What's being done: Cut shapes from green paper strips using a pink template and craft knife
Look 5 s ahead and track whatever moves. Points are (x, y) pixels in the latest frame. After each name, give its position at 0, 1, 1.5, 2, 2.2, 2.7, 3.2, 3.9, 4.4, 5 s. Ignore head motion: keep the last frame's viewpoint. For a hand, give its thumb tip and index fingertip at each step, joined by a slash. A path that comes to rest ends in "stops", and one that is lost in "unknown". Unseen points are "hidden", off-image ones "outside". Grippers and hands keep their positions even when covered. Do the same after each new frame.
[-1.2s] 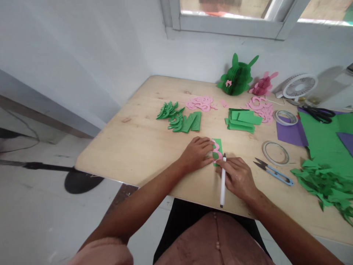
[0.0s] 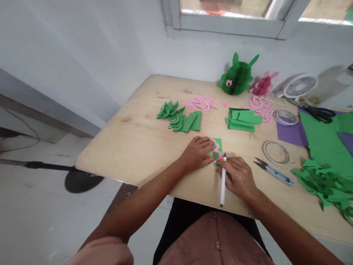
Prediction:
white marker pen: (223, 180) (224, 179) (224, 179) (224, 179) (236, 176) (245, 144) (225, 145) (228, 146) (224, 150) (220, 151)
right hand: (224, 169)/(215, 162) (224, 168)/(216, 163) (224, 168)/(214, 160) (223, 167)/(215, 162) (226, 163)/(220, 158) (228, 141)/(225, 140) (218, 139)/(211, 133) (219, 138)/(215, 134) (217, 144)/(210, 136) (214, 145)/(207, 137)

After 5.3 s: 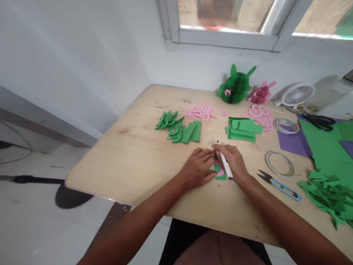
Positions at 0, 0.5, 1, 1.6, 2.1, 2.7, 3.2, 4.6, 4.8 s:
white marker pen: (224, 160) (237, 151) (236, 151) (235, 148) stops
right hand: (216, 154)/(210, 148) (222, 146)/(218, 145) (222, 147)/(218, 146) (220, 147)/(220, 149) stops

